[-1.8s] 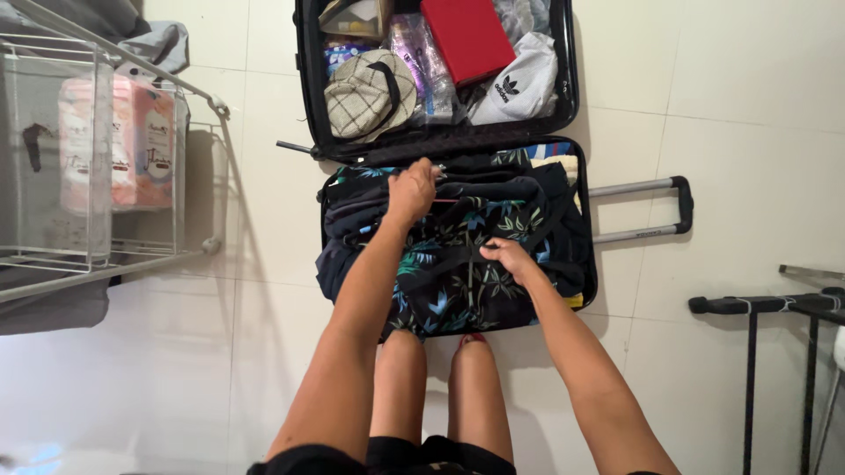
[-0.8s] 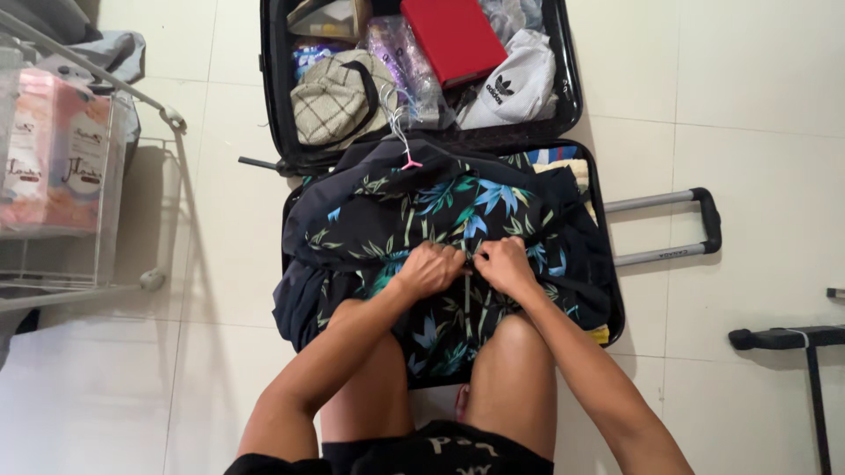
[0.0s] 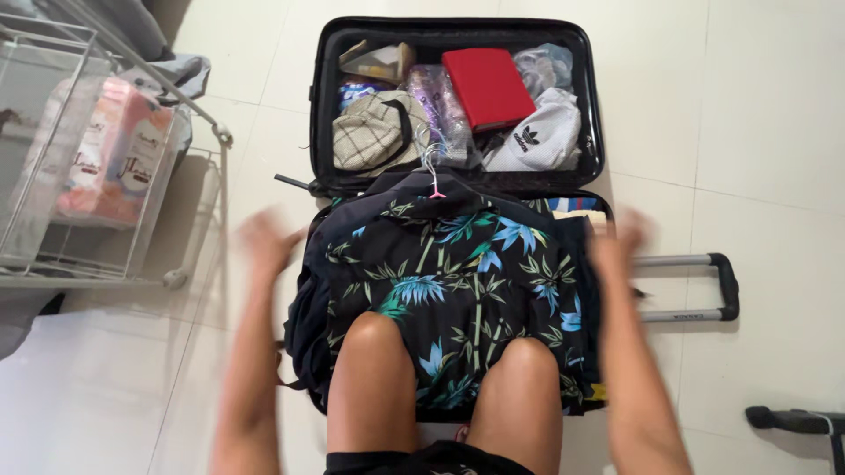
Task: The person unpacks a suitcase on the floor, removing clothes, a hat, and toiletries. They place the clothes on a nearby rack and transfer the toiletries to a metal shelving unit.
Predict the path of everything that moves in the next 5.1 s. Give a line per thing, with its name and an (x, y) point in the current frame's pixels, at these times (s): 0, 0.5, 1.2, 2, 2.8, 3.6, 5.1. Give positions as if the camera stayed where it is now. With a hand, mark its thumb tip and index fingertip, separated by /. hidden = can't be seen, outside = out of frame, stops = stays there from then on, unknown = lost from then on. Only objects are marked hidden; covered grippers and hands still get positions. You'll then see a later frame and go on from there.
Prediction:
bunch of dark and floral clothes on hangers: (442, 284) (447, 289) (461, 332) outside hidden hidden hidden
left hand: (309, 231)/(263, 208) (437, 174)/(401, 132) (461, 210)/(464, 187) outside unknown
right hand: (589, 217)/(628, 203) (462, 237)/(491, 204) (505, 289)/(527, 261) outside unknown

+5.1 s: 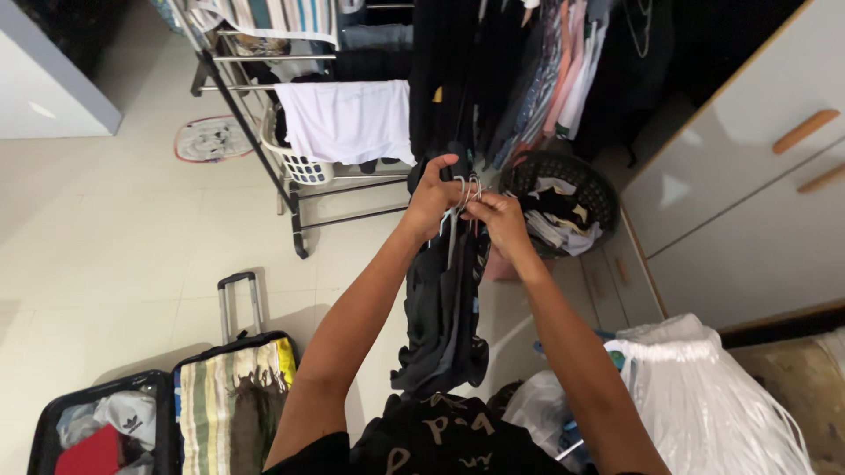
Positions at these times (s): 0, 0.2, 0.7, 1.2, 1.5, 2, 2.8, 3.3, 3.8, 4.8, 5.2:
bunch of dark and floral clothes on hangers: (445, 297) (439, 288) (446, 294) (448, 294) (448, 288) (466, 236) (500, 150) (501, 131) (499, 111) (430, 122) (430, 122)
left hand: (462, 189)/(453, 160) (457, 183)/(447, 150) (464, 195)/(450, 146) (470, 197)/(467, 165) (462, 160)/(453, 147) (497, 96)/(488, 90) (535, 14)/(526, 9) outside outside (430, 93)/(414, 79) (381, 161)/(358, 155)
right hand: (470, 204)/(462, 199) (467, 192)/(459, 188) (471, 179)/(458, 183) (482, 191)/(473, 200) (498, 190)/(488, 197) (504, 109)/(501, 116) outside outside outside (449, 40)/(441, 24) (395, 126)/(383, 115)

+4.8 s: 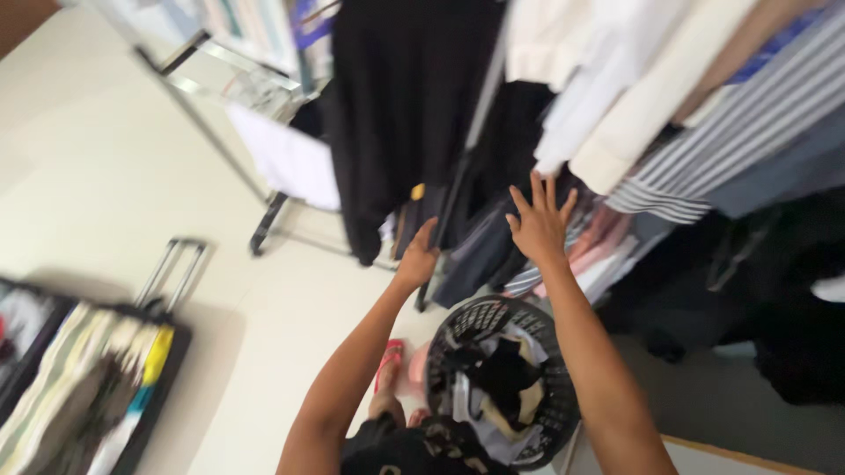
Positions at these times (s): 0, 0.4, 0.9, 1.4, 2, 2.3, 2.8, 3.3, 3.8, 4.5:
left hand: (433, 251)/(431, 219) (309, 274)/(294, 246) (181, 306)/(164, 291) (133, 311)/(115, 309) (59, 313)/(35, 321) (46, 314)/(22, 324) (40, 312)/(19, 322) (42, 321)/(24, 329) (67, 281)/(56, 285) (112, 191)/(111, 198)
right hand: (507, 214)/(512, 186) (363, 250)/(362, 226) (227, 261)/(220, 242) (31, 198)/outside outside outside outside (20, 221)/(22, 233) (98, 228)/(105, 240) (141, 137)/(146, 150)

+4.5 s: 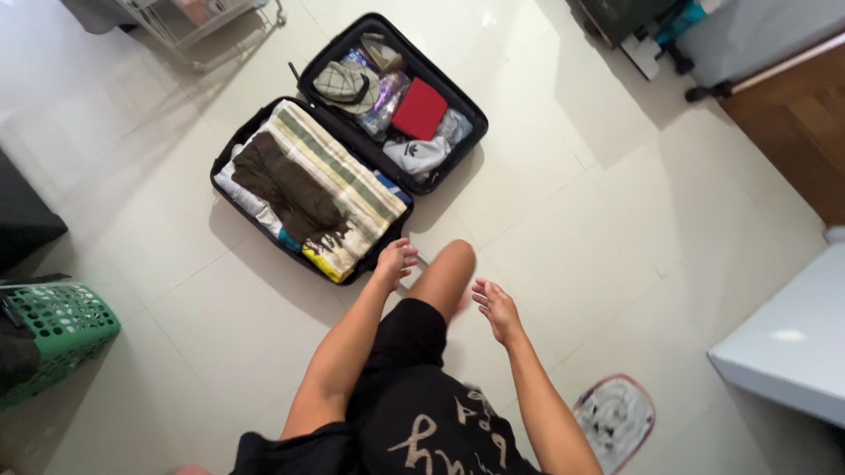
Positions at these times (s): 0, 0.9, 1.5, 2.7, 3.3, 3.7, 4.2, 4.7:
left hand: (407, 247)/(408, 238) (519, 99)/(518, 115) (497, 78)/(497, 86) (490, 41)/(488, 47) (470, 158)/(463, 162) (443, 181)/(432, 179) (433, 175)/(422, 175) (428, 176)/(423, 177)
right hand: (488, 283)/(476, 280) (597, 97)/(580, 100) (560, 1)/(543, 12) outside (472, 117)/(473, 121) (445, 162)/(444, 161) (432, 170)/(433, 168) (427, 173)/(430, 168)

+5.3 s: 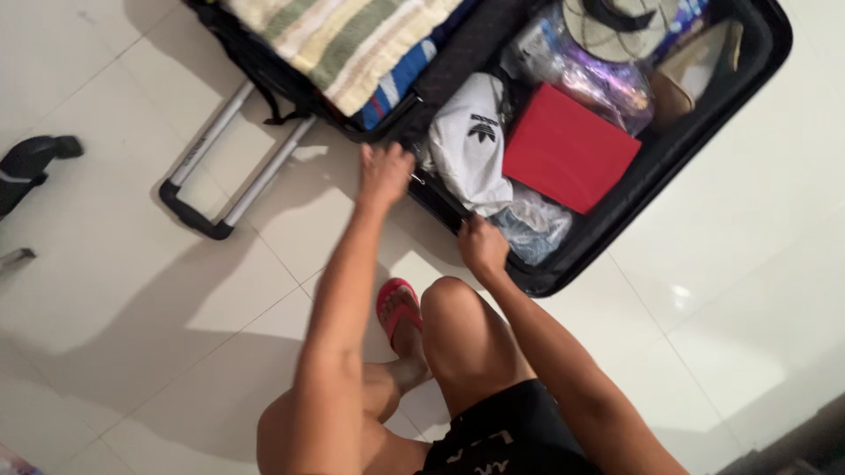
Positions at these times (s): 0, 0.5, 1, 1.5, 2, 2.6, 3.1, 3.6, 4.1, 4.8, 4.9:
black mesh zippered suitcase divider: (574, 119) (574, 119) (574, 119) (574, 119) (574, 119) (574, 119) (574, 119) (574, 119) (595, 92) (579, 89) (593, 95)
left hand: (407, 164)/(405, 161) (424, 185)/(412, 162) (411, 176)/(412, 176) (411, 178)/(412, 174) (413, 180)/(411, 177) (405, 177)/(399, 171) (633, 161)/(647, 149) (647, 162)/(647, 163) (674, 156)/(672, 155) outside outside
right hand: (465, 220)/(471, 225) (538, 277)/(543, 284) (665, 199)/(665, 202) (657, 192)/(662, 198) (614, 221)/(646, 203) (593, 298)/(583, 249) (743, 233)/(746, 225) (626, 206)/(677, 177) (640, 211)/(687, 177) (662, 205)/(712, 138) (662, 205)/(711, 139)

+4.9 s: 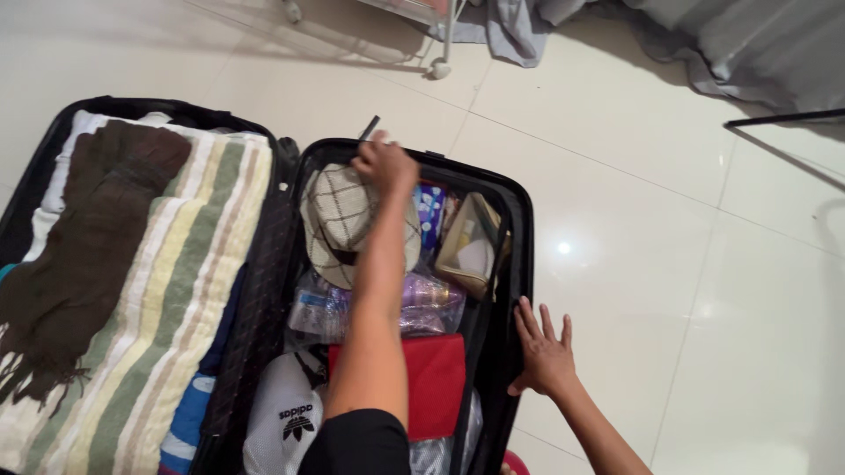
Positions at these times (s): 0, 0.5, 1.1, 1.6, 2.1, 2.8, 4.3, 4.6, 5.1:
black mesh zippered suitcase divider: (403, 310) (398, 307) (393, 308) (396, 314) (397, 313) (400, 312) (374, 329) (376, 323) (157, 316)
left hand: (405, 159)/(401, 154) (367, 148)/(367, 146) (314, 140)/(312, 141) (317, 158)/(314, 158) (310, 144)/(306, 150) (288, 129)/(294, 133) (474, 399)/(462, 373) (474, 406)/(471, 389) (92, 327)/(96, 318)
right hand: (517, 399)/(520, 307) (518, 398)/(521, 307) (518, 399)/(521, 308) (515, 398)/(518, 308) (520, 397)/(521, 308) (520, 399)/(521, 309) (513, 390)/(515, 319) (483, 423)/(495, 366) (479, 465)/(494, 396)

